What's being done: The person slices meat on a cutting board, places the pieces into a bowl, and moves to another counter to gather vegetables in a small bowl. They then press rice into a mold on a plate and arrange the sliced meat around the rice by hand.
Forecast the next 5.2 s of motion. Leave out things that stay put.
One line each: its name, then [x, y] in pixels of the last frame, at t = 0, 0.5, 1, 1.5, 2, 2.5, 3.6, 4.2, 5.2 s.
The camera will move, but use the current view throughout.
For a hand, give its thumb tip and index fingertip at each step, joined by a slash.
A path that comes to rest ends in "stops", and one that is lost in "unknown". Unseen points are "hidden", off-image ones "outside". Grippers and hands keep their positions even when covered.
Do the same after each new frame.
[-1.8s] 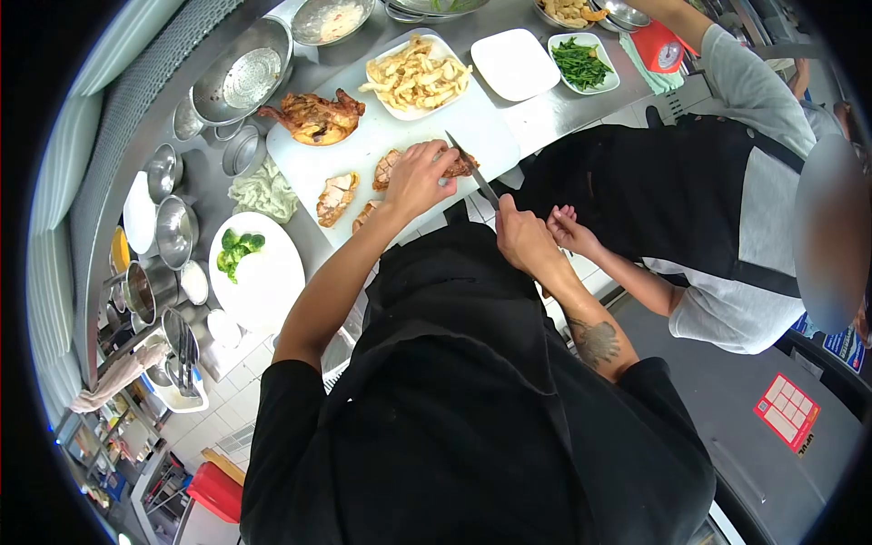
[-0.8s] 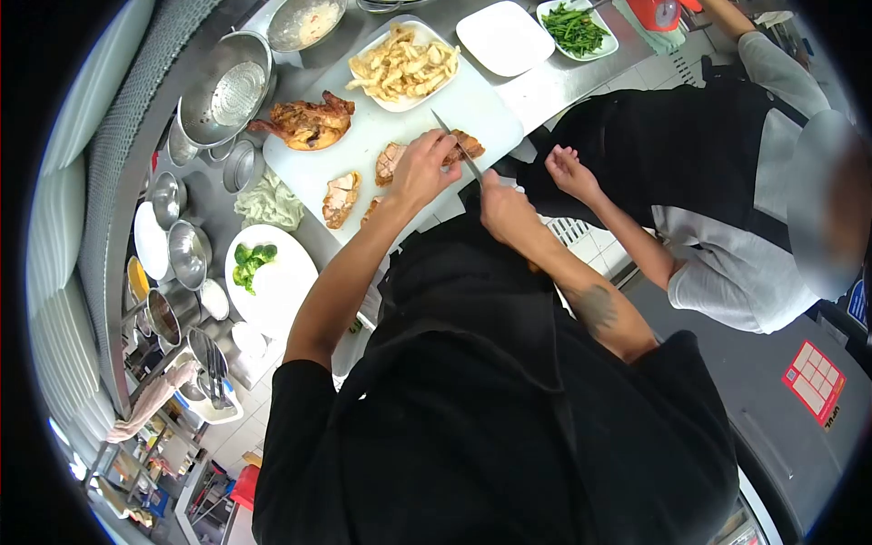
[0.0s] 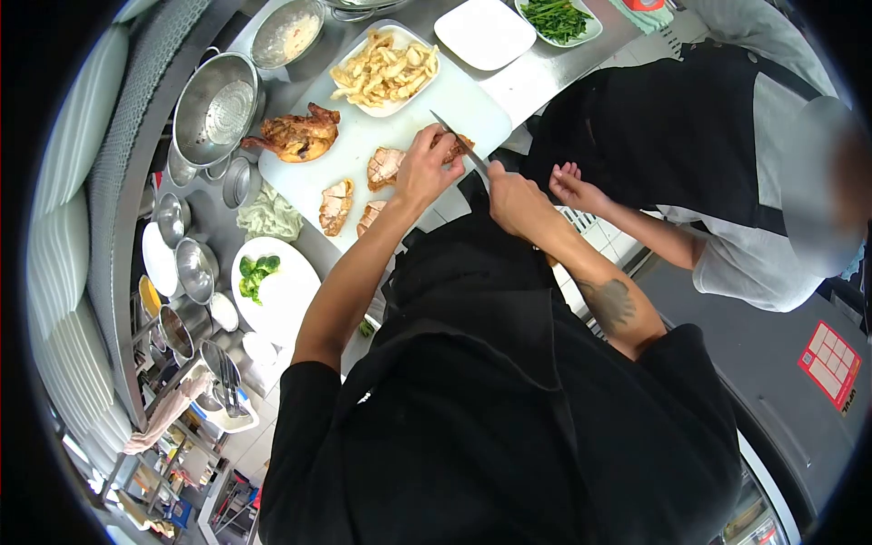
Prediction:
knife with yellow handle: [481, 166] [480, 168] [473, 173] [465, 179] [458, 172] [447, 158] [434, 88] stops
sliced roast chicken pieces: [458, 146] [457, 143] [448, 146] [449, 146] [452, 145] [451, 143] [448, 142] [415, 149] [383, 169]
left hand: [457, 156]/[453, 134] [456, 153]/[453, 132] [431, 169]/[424, 143] [437, 162]/[438, 145] [436, 161]/[437, 145] [436, 163]/[437, 143] [440, 164]/[429, 126] [412, 165]/[403, 137] [374, 184]/[360, 147]
right hand: [498, 186]/[502, 179] [497, 186]/[499, 177] [494, 200]/[499, 192] [483, 204]/[488, 199] [476, 203]/[477, 191] [461, 184]/[468, 179] [466, 144]/[450, 126] [432, 156]/[414, 136] [405, 175]/[374, 142]

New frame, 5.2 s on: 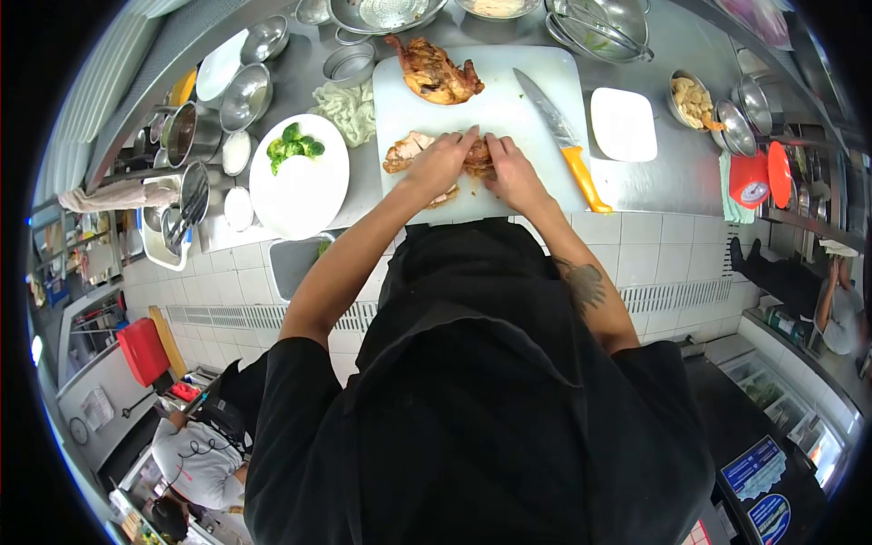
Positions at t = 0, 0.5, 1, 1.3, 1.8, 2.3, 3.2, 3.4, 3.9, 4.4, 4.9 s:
sliced roast chicken pieces: [478, 158] [479, 157] [481, 155] [430, 170] [428, 181] [429, 186] [430, 187] [427, 185] [396, 139] stops
left hand: [459, 163]/[475, 126] [462, 160]/[478, 129] [465, 165]/[478, 134] [421, 185]/[428, 147] [418, 202]/[414, 157] [421, 213]/[411, 168] [426, 207]/[410, 165] [424, 204]/[407, 164] [397, 156]/[376, 112] [400, 172]/[379, 117] [401, 165]/[379, 115]
right hand: [488, 177]/[489, 133] [487, 169]/[489, 143] [489, 171]/[489, 141] [445, 187]/[438, 154] [444, 196]/[435, 159] [448, 202]/[438, 162] [444, 200]/[436, 163] [443, 199]/[435, 162] [411, 148]/[402, 111] [424, 158]/[406, 112] [423, 158]/[409, 112]

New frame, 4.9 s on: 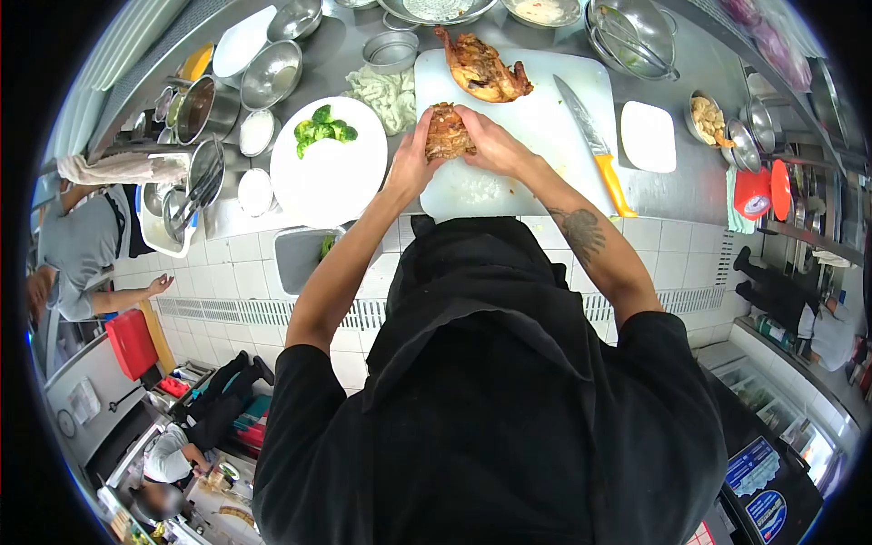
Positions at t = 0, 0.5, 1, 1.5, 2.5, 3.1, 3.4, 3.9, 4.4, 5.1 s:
sliced roast chicken pieces: [447, 132] [498, 133] [656, 134] [647, 143] [648, 141] [650, 139] [650, 140] [648, 139] [657, 142] [656, 142]
left hand: [443, 157]/[427, 104] [484, 159]/[486, 95] [651, 154]/[653, 108] [642, 159]/[640, 121] [642, 159]/[642, 111] [639, 154]/[641, 110] [642, 154]/[643, 115] [638, 150]/[637, 113] [637, 152]/[638, 113] [645, 140]/[644, 115]
right hand: [467, 152]/[458, 105] [520, 158]/[523, 106] [663, 160]/[660, 122] [657, 164]/[650, 127] [654, 154]/[665, 124] [655, 151]/[665, 125] [654, 151]/[665, 125] [654, 149]/[663, 123] [677, 147]/[680, 128] [666, 155]/[662, 149]

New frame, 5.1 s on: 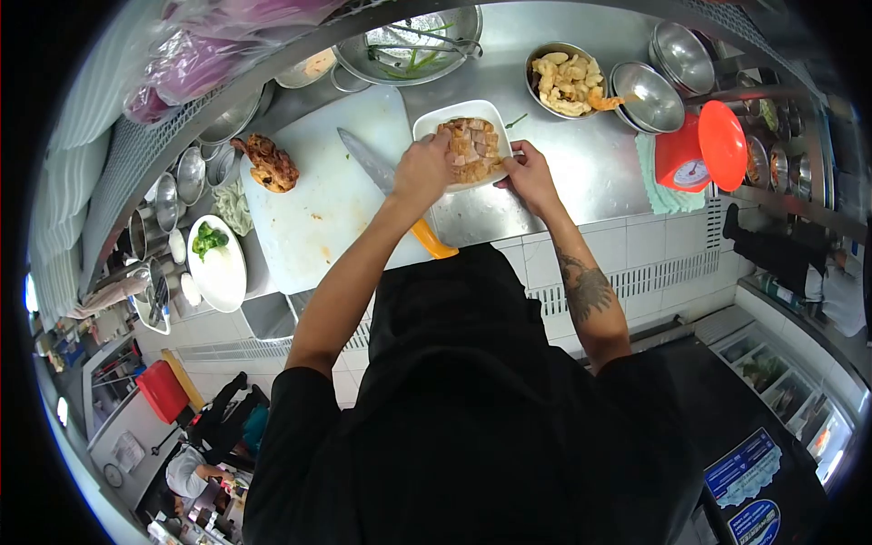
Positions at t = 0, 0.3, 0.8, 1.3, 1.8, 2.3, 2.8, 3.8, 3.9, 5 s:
sliced roast chicken pieces: [471, 150] [473, 150] [474, 151] [471, 154] [318, 288] [270, 429] [256, 473] [255, 487] stops
white square dish: [463, 144] [464, 144] [466, 145] [467, 149] [303, 299] [268, 430] [256, 473] [255, 490] stops
left hand: [450, 156]/[446, 124] [462, 145]/[459, 121] [464, 135]/[466, 123] [456, 137]/[463, 121] [257, 388]/[249, 379] [354, 501]/[351, 501] [363, 470]/[367, 468] [257, 489]/[256, 489] stops
right hand: [502, 156]/[501, 148] [501, 159]/[500, 149] [502, 158]/[500, 148] [502, 162]/[501, 151] [337, 288]/[327, 277] [263, 423]/[263, 421] [250, 467]/[249, 464] [246, 484]/[245, 486] stops

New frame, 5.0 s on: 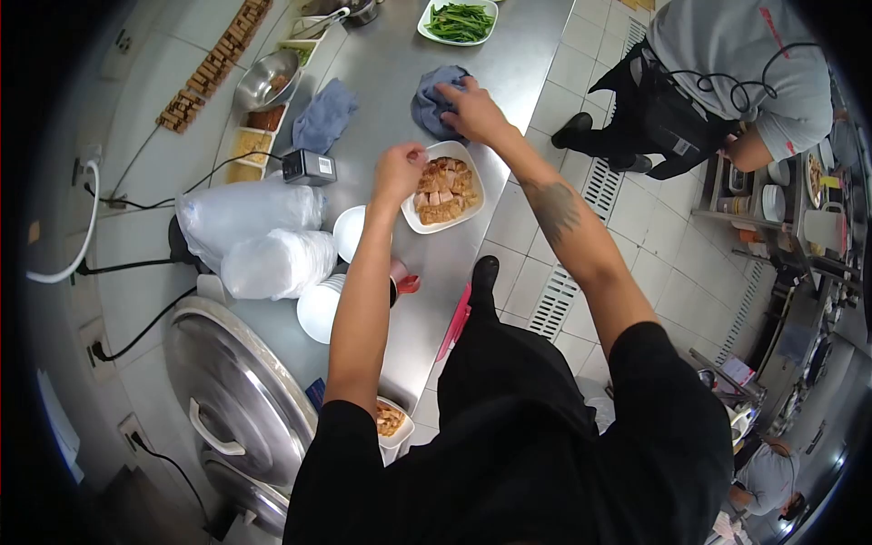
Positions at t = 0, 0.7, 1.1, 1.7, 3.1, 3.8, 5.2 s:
left hand: [425, 153]/[424, 146] [433, 90]/[431, 87] unknown
right hand: [452, 111]/[445, 90] [600, 283]/[602, 270] unknown

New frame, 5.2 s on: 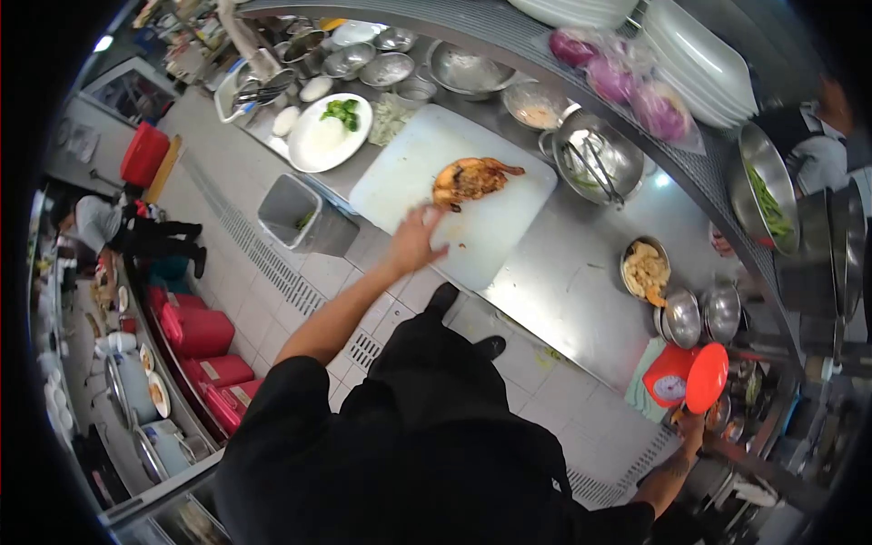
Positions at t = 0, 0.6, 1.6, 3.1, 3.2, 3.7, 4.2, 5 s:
white plate with rice and broccoli: [330, 132] [330, 132] [327, 132] [689, 248] [678, 243] [672, 232] stops
small steel bowl: [683, 316] [683, 316] [683, 316] [683, 316] [683, 316] [686, 314] [674, 467] hidden
small steel bowl: hidden hidden hidden hidden hidden [664, 309] [664, 309] [668, 292]
left hand: [447, 245]/[447, 204] [444, 188]/[435, 150] [299, 155]/[310, 171] [676, 218]/[674, 233] [663, 214]/[662, 230] [642, 249]/[634, 253] [679, 297]/[675, 281] [670, 279]/[669, 274]
right hand: [679, 411]/[683, 408] [581, 380]/[586, 375] [373, 130]/[379, 126] [615, 317]/[606, 320] [608, 329]/[600, 333] [679, 327]/[681, 324] [667, 488]/[668, 492] [695, 463]/[697, 470]

